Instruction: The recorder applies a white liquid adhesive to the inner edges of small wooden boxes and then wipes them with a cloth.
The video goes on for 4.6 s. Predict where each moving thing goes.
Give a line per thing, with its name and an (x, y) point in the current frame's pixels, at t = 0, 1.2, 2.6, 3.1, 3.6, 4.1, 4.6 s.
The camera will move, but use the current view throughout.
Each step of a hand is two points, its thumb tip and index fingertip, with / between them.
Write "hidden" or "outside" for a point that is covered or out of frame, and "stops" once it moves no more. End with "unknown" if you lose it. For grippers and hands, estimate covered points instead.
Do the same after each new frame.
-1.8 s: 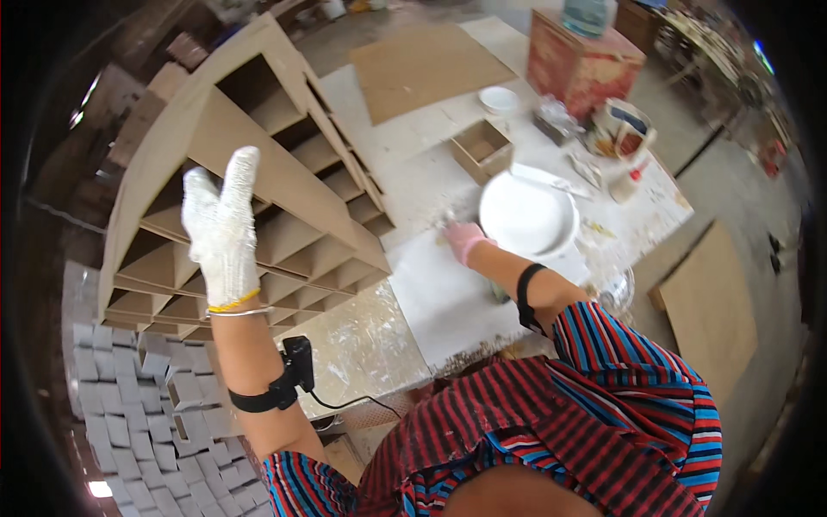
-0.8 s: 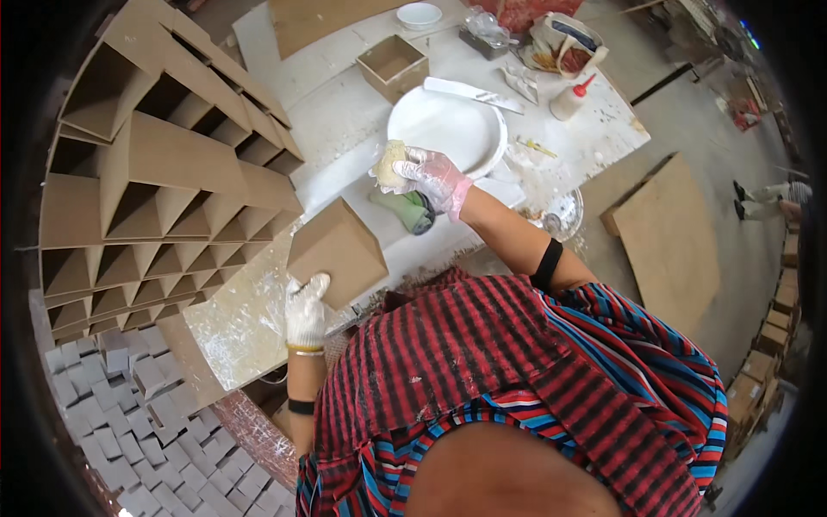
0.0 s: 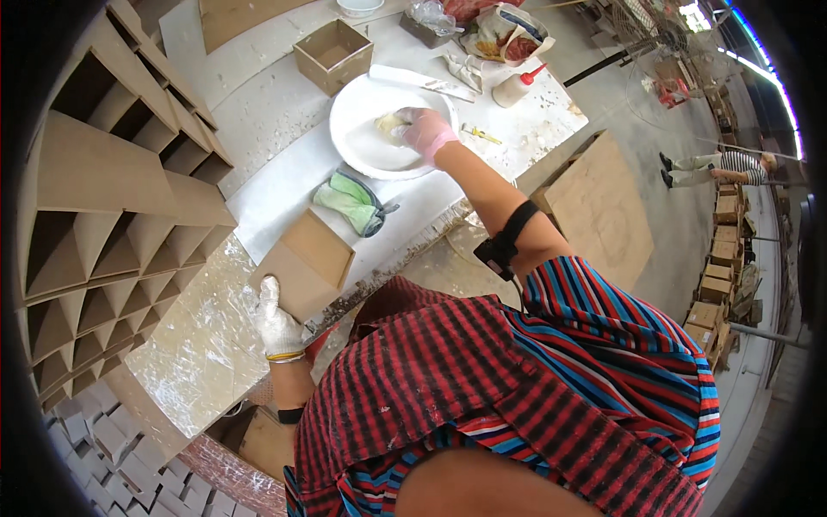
small open wooden box: (302, 265) (299, 253) (304, 251) (304, 251) (302, 247) (306, 257) (310, 253)
small yellowish sponge: (390, 125) (309, 272) hidden (307, 288) (299, 296) (253, 266) (265, 245)
right hand: (395, 132)/(396, 121) (319, 262)/(297, 260) (325, 263)/(308, 261) (327, 277)/(301, 274) (308, 285)/(286, 285) (272, 248)/(253, 255) (281, 231)/(259, 232)

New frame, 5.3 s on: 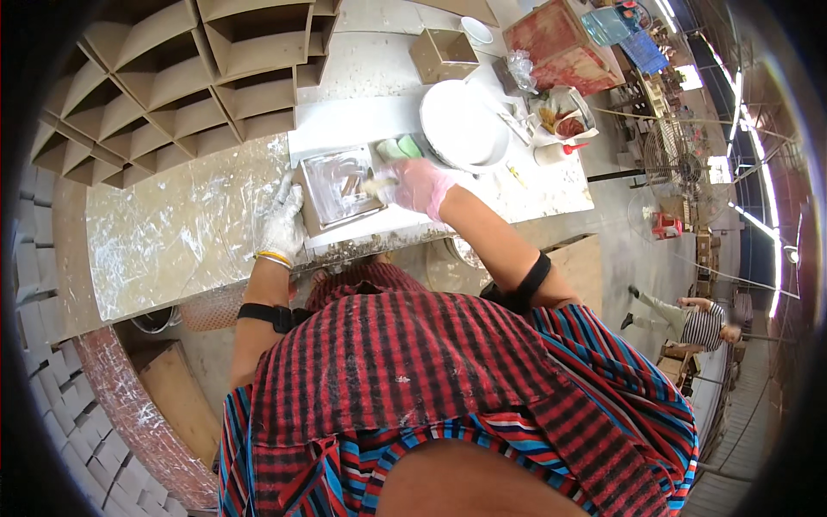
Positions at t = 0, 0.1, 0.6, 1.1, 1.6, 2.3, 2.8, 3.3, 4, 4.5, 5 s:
small yellowish sponge: (375, 186) (369, 161) (336, 160) hidden hidden (353, 171) (345, 188) (335, 210) (378, 189) (380, 206) hidden
right hand: (382, 189)/(380, 165) (369, 172)/(370, 152) (338, 166)/(336, 151) (384, 173)/(380, 166) (400, 197)/(389, 193) (373, 179)/(360, 166) (363, 195)/(341, 186) (350, 213)/(332, 200) (390, 201)/(368, 195) (404, 206)/(386, 195) (372, 152)/(370, 144)

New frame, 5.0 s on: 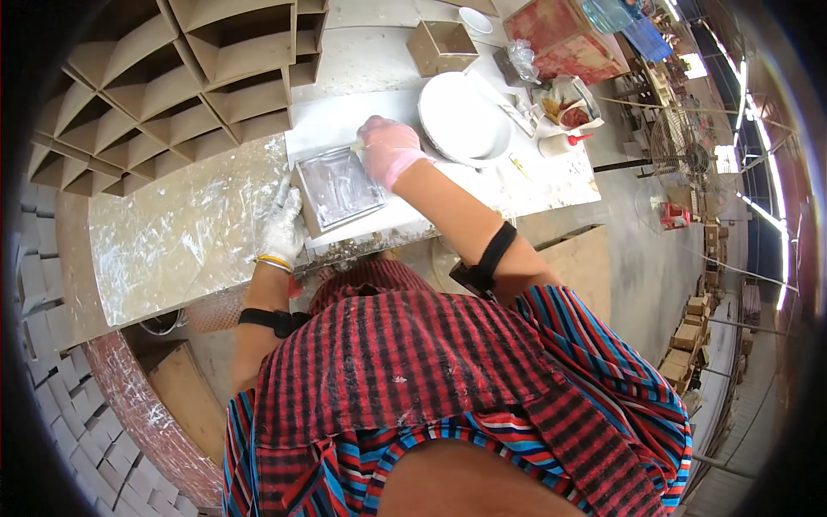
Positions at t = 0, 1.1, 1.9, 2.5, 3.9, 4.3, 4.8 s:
small open wooden box: (336, 189) (342, 191) (345, 161) (338, 183) (352, 180) (349, 180) (348, 202)
small yellowish sponge: hidden (357, 138) (360, 109) stops
green cloth: hidden hidden (391, 141) (360, 124) (422, 178) (438, 181) (315, 214)
left hand: (295, 191)/(294, 174) (303, 194)/(299, 175) (360, 184)/(351, 142) (366, 214)/(361, 189) (335, 227)/(326, 168) (333, 226)/(323, 169) (359, 225)/(359, 199)
right hand: (371, 149)/(369, 140) (352, 145)/(343, 130) (389, 156)/(386, 126) (356, 140)/(348, 116) (421, 194)/(407, 175) (430, 192)/(415, 180) (323, 198)/(313, 197)

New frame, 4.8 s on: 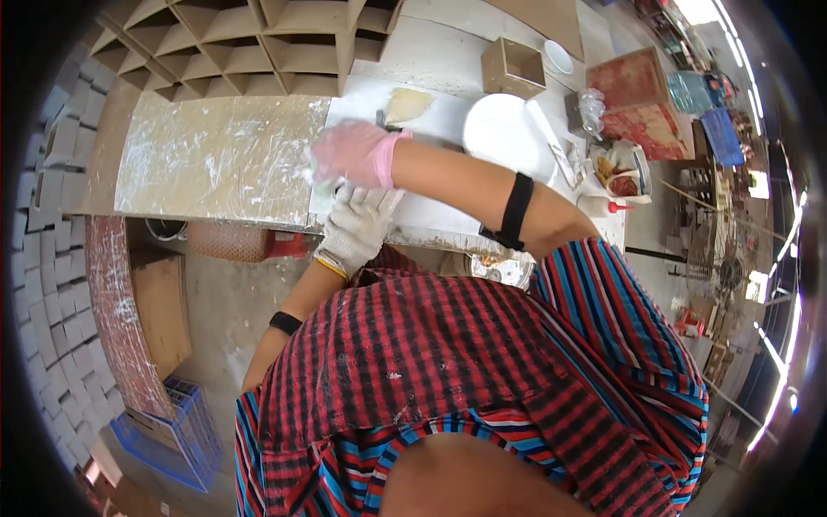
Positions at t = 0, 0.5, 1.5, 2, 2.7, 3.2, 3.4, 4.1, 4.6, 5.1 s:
small open wooden box: (366, 185) (365, 162) (362, 165) (376, 154) (381, 145) (384, 149) (384, 144) (384, 143) (381, 139) (382, 160)
green cloth: (320, 181) (324, 113) (393, 129) (472, 157) (378, 174) (437, 149) (375, 176) (363, 185) (363, 164) (357, 118)
left hand: (369, 210)/(377, 185) (392, 214)/(393, 176) (382, 204)/(374, 183) (381, 193)/(388, 170) (383, 200)/(383, 183) (389, 198)/(373, 190) (391, 197)/(385, 185) (385, 203)/(376, 191) (385, 202)/(381, 191) (389, 199)/(381, 186)
right hand: (338, 170)/(330, 166) (334, 120)/(324, 122) (407, 134)/(381, 121) (489, 126)/(457, 117) (386, 185)/(370, 160) (428, 162)/(431, 135) (388, 177)/(386, 159) (367, 183)/(347, 167) (371, 159)/(345, 150) (356, 135)/(338, 118)

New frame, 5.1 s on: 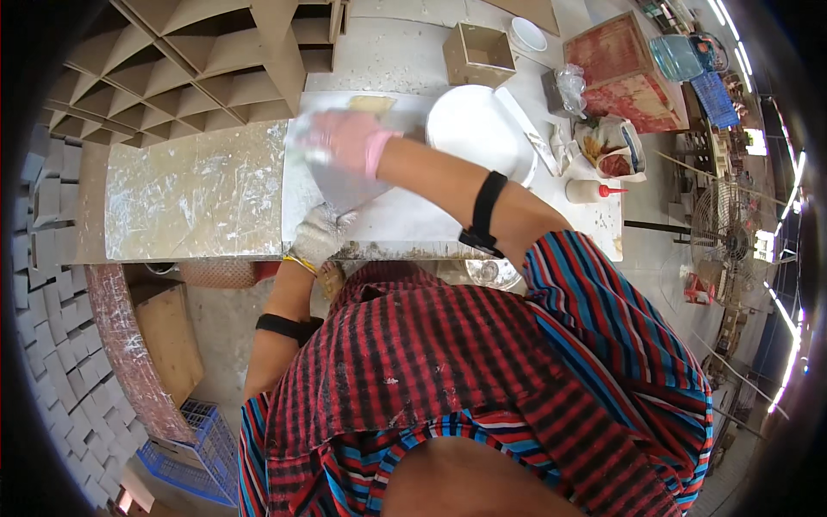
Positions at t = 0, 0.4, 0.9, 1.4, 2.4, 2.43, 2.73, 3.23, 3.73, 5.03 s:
small open wooden box: (346, 178) (345, 155) (342, 161) (351, 167) (342, 172) (342, 172) (337, 142) (349, 121) (324, 103) (381, 142)
green cloth: (310, 142) (338, 184) (311, 194) (386, 209) (496, 153) (500, 152) (523, 160) (478, 125) (342, 167) (425, 43)
left hand: (359, 218)/(350, 205) (360, 217)/(364, 202) (351, 218)/(350, 204) (358, 216)/(351, 206) (316, 160)/(330, 154) (317, 158)/(331, 152) (310, 148)/(325, 137) (366, 130)/(353, 98) (285, 92)/(322, 73) (339, 92)/(375, 87)
right hand: (312, 160)/(292, 146) (344, 185)/(324, 173) (322, 196)/(295, 190) (393, 204)/(374, 183) (493, 148)/(493, 132) (497, 146)/(496, 132) (533, 144)/(510, 132) (475, 125)/(472, 65) (384, 169)/(352, 126) (423, 79)/(407, 23)

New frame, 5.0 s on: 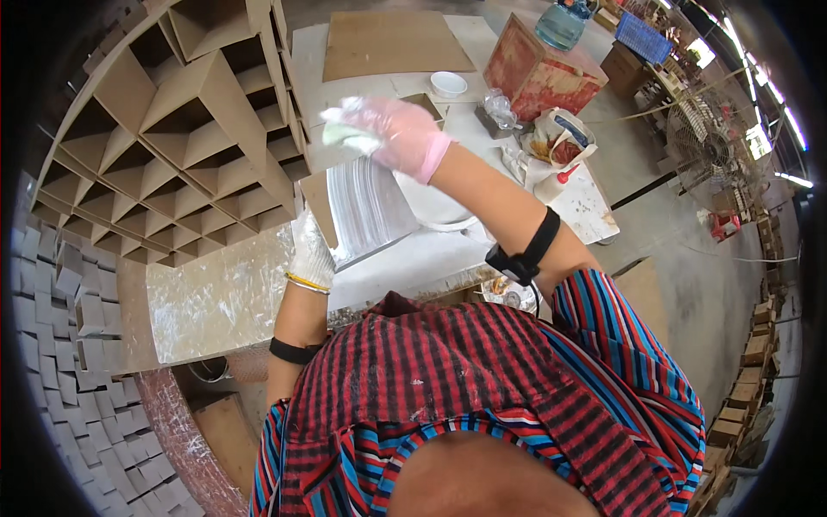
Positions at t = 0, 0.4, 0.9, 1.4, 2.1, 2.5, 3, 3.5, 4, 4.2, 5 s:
small open wooden box: (359, 209) (357, 222) (370, 218) (356, 228) (353, 223) (326, 194) (309, 185) (313, 186) (328, 193) (317, 192) (331, 206)
green cloth: (346, 136) (325, 204) (326, 159) (312, 209) (354, 118) (366, 152) (320, 243) (354, 162) (333, 145) (347, 209) (301, 221)
left hand: (320, 182)/(343, 172) (328, 186)/(344, 180) (329, 193)/(345, 189) (319, 188)/(340, 186) (314, 202)/(331, 195) (341, 193)/(329, 170) (283, 190)/(302, 166) (303, 181)/(315, 159) (310, 184)/(324, 166) (327, 185)/(332, 165) (306, 179)/(328, 170)
right hand: (356, 157)/(330, 129) (342, 196)/(309, 189) (331, 168)/(300, 154) (327, 206)/(293, 196) (343, 121)/(328, 93) (357, 148)/(342, 118) (345, 230)/(311, 217) (361, 187)/(339, 157) (348, 166)/(322, 141) (358, 202)/(331, 181) (309, 221)/(284, 206)

